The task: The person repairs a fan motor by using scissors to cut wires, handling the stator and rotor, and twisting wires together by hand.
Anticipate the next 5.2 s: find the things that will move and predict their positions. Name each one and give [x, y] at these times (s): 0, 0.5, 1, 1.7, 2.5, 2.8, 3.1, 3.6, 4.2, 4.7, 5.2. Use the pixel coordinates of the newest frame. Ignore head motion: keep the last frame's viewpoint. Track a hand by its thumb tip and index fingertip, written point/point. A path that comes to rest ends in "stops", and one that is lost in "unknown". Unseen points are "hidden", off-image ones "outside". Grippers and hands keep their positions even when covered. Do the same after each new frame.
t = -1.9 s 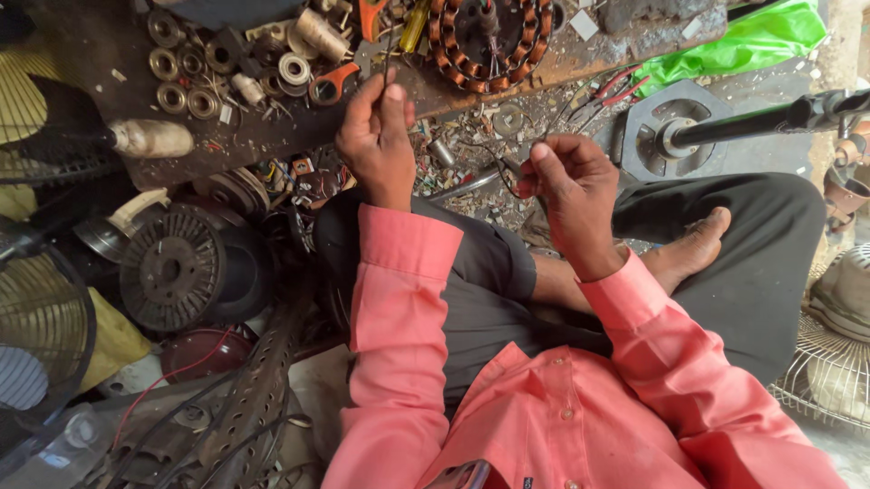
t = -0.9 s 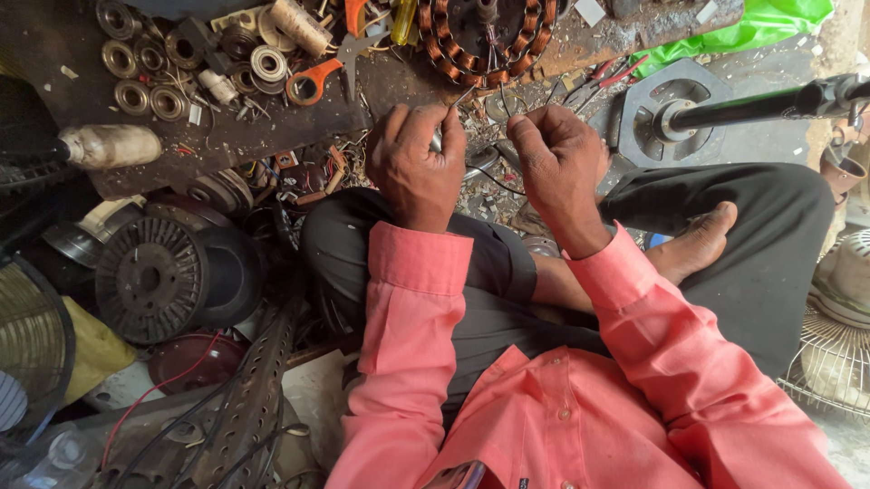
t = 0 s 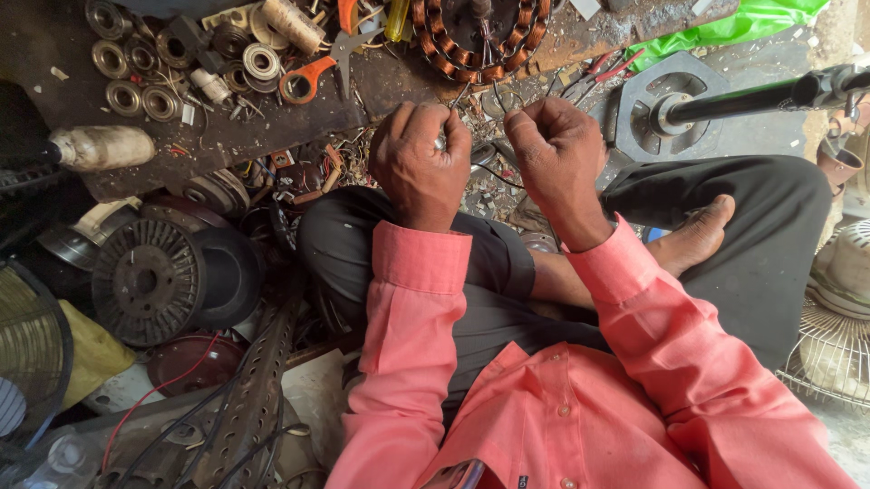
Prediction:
thin test lead wire with metal tip: [457, 99] [459, 100] [462, 91] [466, 93] [458, 92] [391, 1] [401, 19] [405, 23] [407, 20] [408, 20] [414, 14]
left hand: [452, 113]/[443, 128] [453, 111]/[445, 119] [457, 102]/[450, 98] [459, 104]/[453, 107] [450, 99]/[444, 96] [386, 28]/[373, 25] [395, 38]/[379, 36] [403, 39]/[388, 36] [405, 38]/[385, 35] [408, 34]/[390, 33] [412, 28]/[397, 27]

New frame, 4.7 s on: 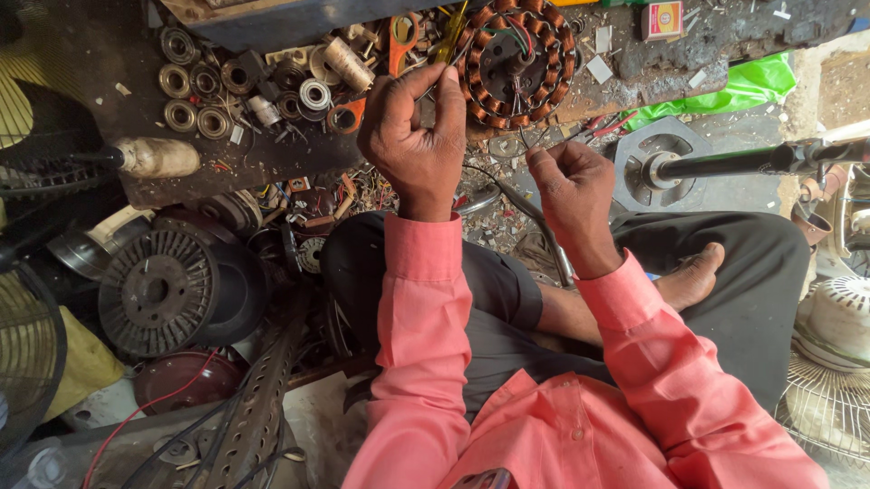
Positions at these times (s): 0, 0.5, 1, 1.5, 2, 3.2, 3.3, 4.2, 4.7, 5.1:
thin test lead wire with metal tip: [455, 58] [462, 54] [462, 51] [462, 51] [463, 50] [457, 49] [457, 50] [483, 36] [470, 33] [472, 32]
left hand: [452, 70]/[438, 68] [457, 66]/[445, 64] [457, 63]/[445, 61] [458, 64]/[443, 59] [458, 65]/[442, 60] [452, 61]/[436, 59] [451, 60]/[437, 58] [480, 50]/[467, 48] [467, 49]/[452, 41] [467, 46]/[452, 39]

